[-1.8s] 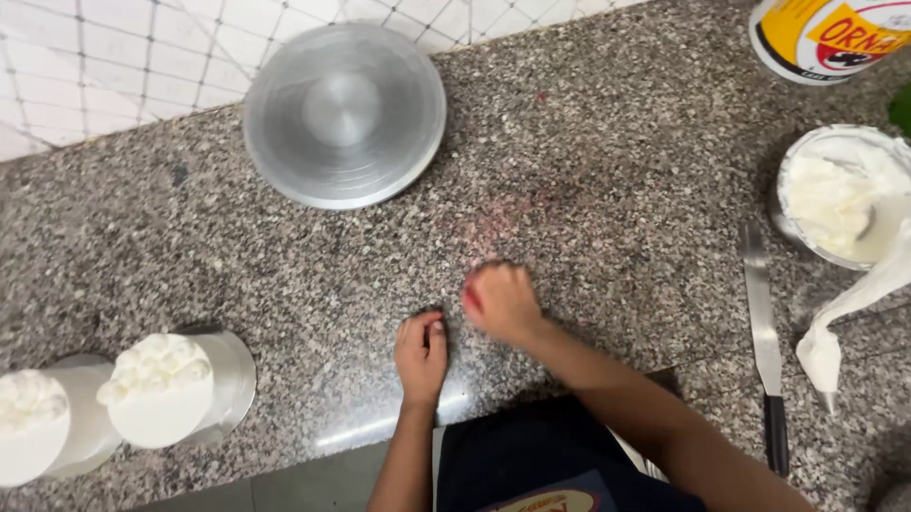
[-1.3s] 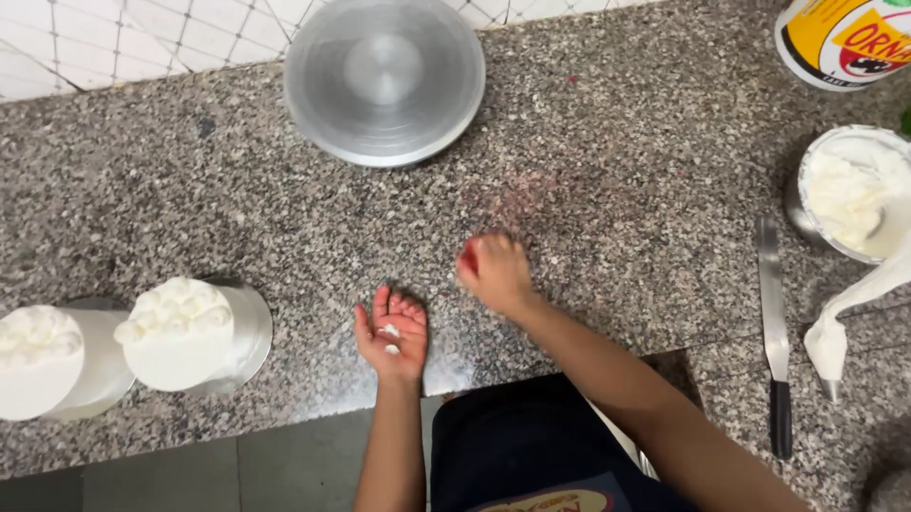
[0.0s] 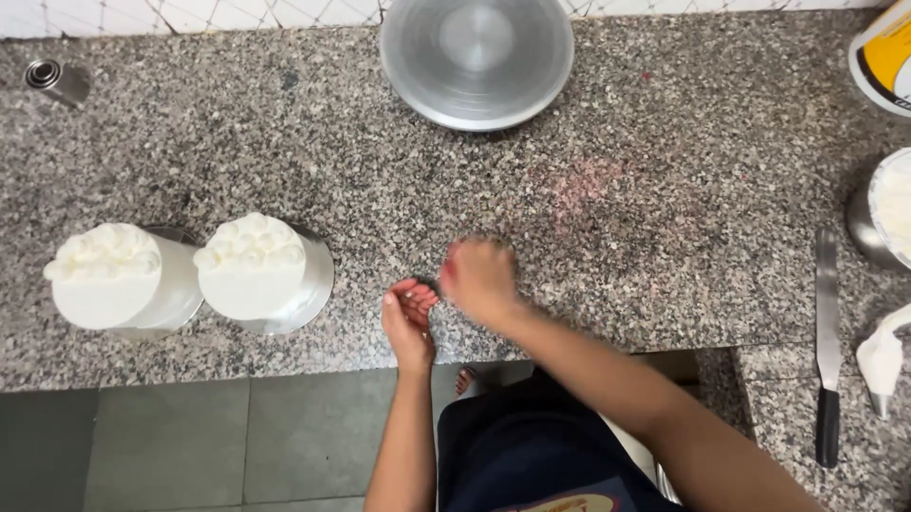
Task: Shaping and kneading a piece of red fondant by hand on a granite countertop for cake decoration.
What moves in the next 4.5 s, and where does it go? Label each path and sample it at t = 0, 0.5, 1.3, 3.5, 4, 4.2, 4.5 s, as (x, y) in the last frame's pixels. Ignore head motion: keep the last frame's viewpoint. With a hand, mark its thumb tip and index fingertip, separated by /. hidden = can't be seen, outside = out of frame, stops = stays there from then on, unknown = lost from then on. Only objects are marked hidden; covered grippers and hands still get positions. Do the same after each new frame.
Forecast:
red fondant piece: (453, 267) (532, 184) (513, 165) (774, 141) (749, 160) (784, 170) (705, 213)
left hand: (384, 295)/(409, 282) (387, 294)/(411, 284) (426, 295)/(434, 292) (400, 307)/(392, 307) unknown
right hand: (450, 267)/(463, 267) (516, 186)/(529, 186) (509, 165)/(525, 151) (734, 142)/(743, 134) (747, 153)/(765, 149) (773, 166)/(799, 160) (722, 183)/(703, 182)

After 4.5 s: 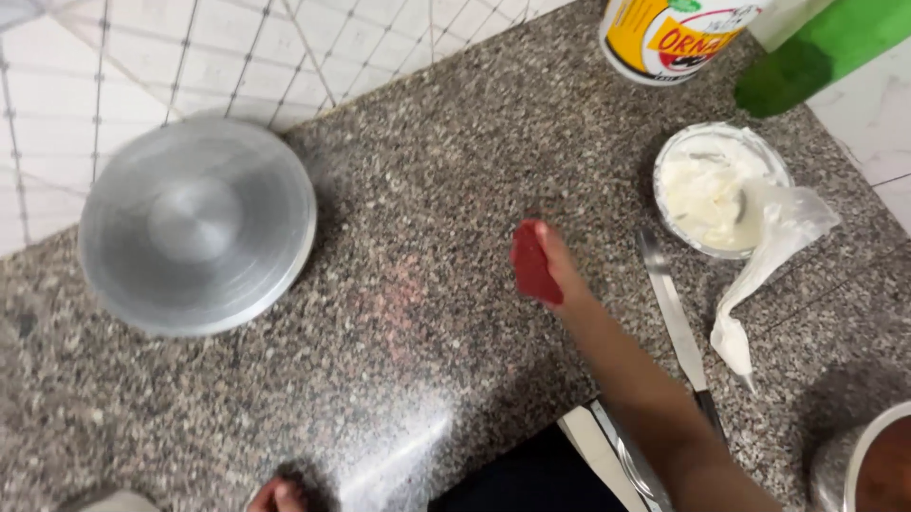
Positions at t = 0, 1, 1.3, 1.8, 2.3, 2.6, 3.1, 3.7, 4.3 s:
red fondant piece: (534, 263) (469, 313) (463, 300) (462, 331) (471, 337) (477, 340) (476, 348) (484, 278) (478, 341)
left hand: (283, 478)/(280, 482) (299, 466)/(290, 464) stops
right hand: (535, 229)/(521, 230) (452, 292)/(457, 277) (446, 274)/(456, 267) (437, 301)/(441, 275) (425, 320)/(438, 278) (456, 324)/(460, 299) (478, 366)/(476, 334) (463, 297)/(475, 291) (471, 323)/(483, 320)

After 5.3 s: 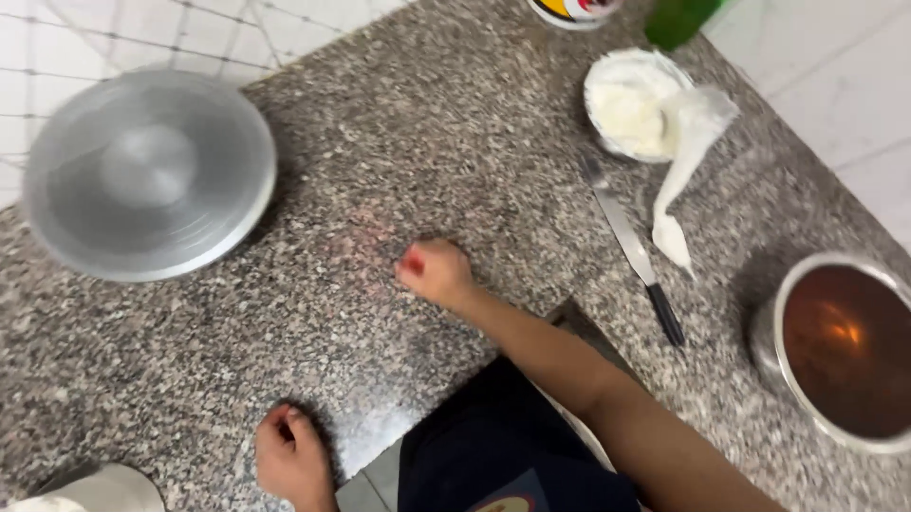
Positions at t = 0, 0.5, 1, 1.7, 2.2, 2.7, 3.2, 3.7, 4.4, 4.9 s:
red fondant piece: (414, 263) (492, 281) (458, 305) (401, 336) (350, 420) (436, 356) (423, 341) (395, 364) (406, 183) (331, 241)
right hand: (407, 270)/(415, 263) (488, 278)/(508, 267) (448, 295)/(464, 293) (382, 328)/(391, 335) (343, 416)/(352, 406) (427, 349)/(435, 340) (409, 358)/(417, 324) (396, 366)/(395, 367) (383, 158)/(395, 182) (325, 226)/(342, 232)

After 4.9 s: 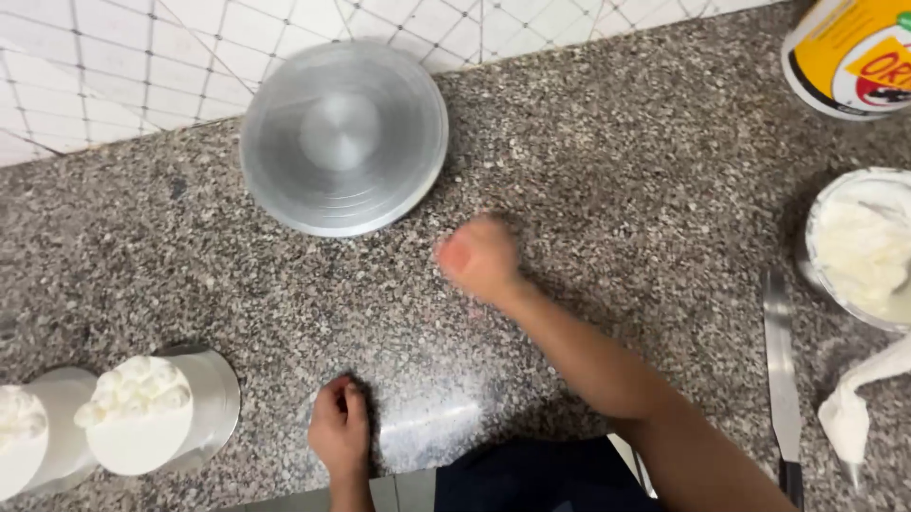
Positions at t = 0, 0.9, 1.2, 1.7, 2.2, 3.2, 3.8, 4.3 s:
red fondant piece: (454, 256) (455, 283) (471, 337) (384, 258) (447, 161) (493, 207) (652, 196) (724, 177)
right hand: (455, 241)/(467, 252) (446, 279)/(458, 285) (459, 310)/(482, 318) (384, 257)/(389, 255) (423, 169)/(432, 155) (483, 213)/(487, 179) (641, 188)/(662, 168) (712, 166)/(722, 155)

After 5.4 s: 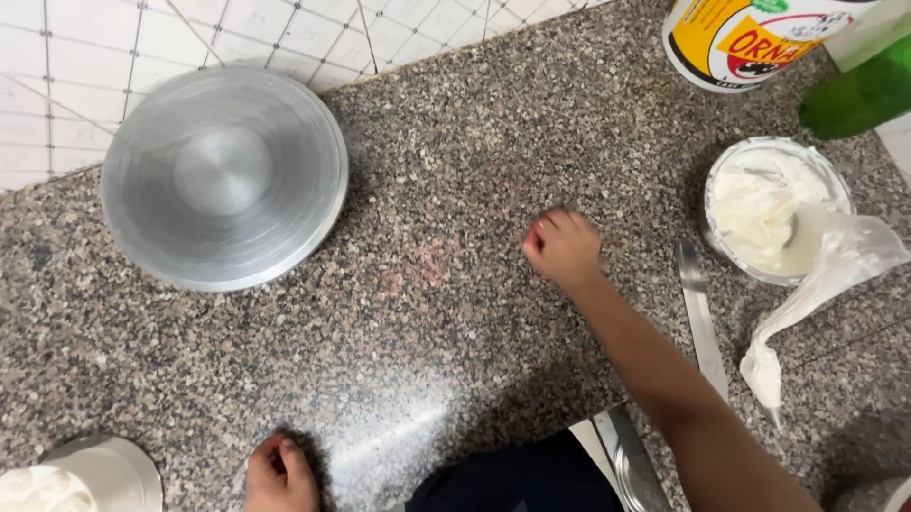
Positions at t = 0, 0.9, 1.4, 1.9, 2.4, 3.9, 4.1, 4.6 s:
red fondant piece: (537, 235) (568, 290) (622, 359) (622, 359) (585, 351) (564, 325) (554, 318) (538, 306)
right hand: (532, 227)/(539, 228) (565, 297)/(569, 287) (709, 303)/(686, 323) (705, 337)/(683, 364) (572, 345)/(587, 325) (616, 247)/(635, 242) (510, 279)/(550, 215) (521, 249)/(550, 190)

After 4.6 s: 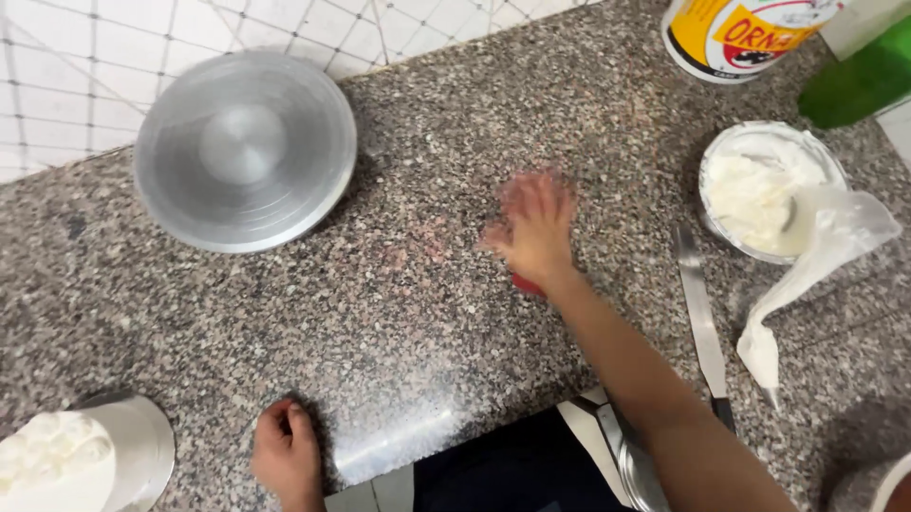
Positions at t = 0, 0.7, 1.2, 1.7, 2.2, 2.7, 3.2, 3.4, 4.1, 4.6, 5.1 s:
red fondant piece: (528, 279) (540, 244) (523, 284) (518, 306) (517, 260) (516, 221) (493, 253) (493, 253) (501, 260) (513, 269) (507, 263)
right hand: (511, 224)/(539, 169) (533, 208)/(544, 201) (523, 265)/(520, 266) (484, 245)/(518, 192) (475, 299)/(499, 256) (502, 183)/(515, 203) (534, 233)/(540, 238) (475, 197)/(492, 166) (459, 263)/(471, 253) (508, 250)/(509, 254) (581, 122)/(596, 35)

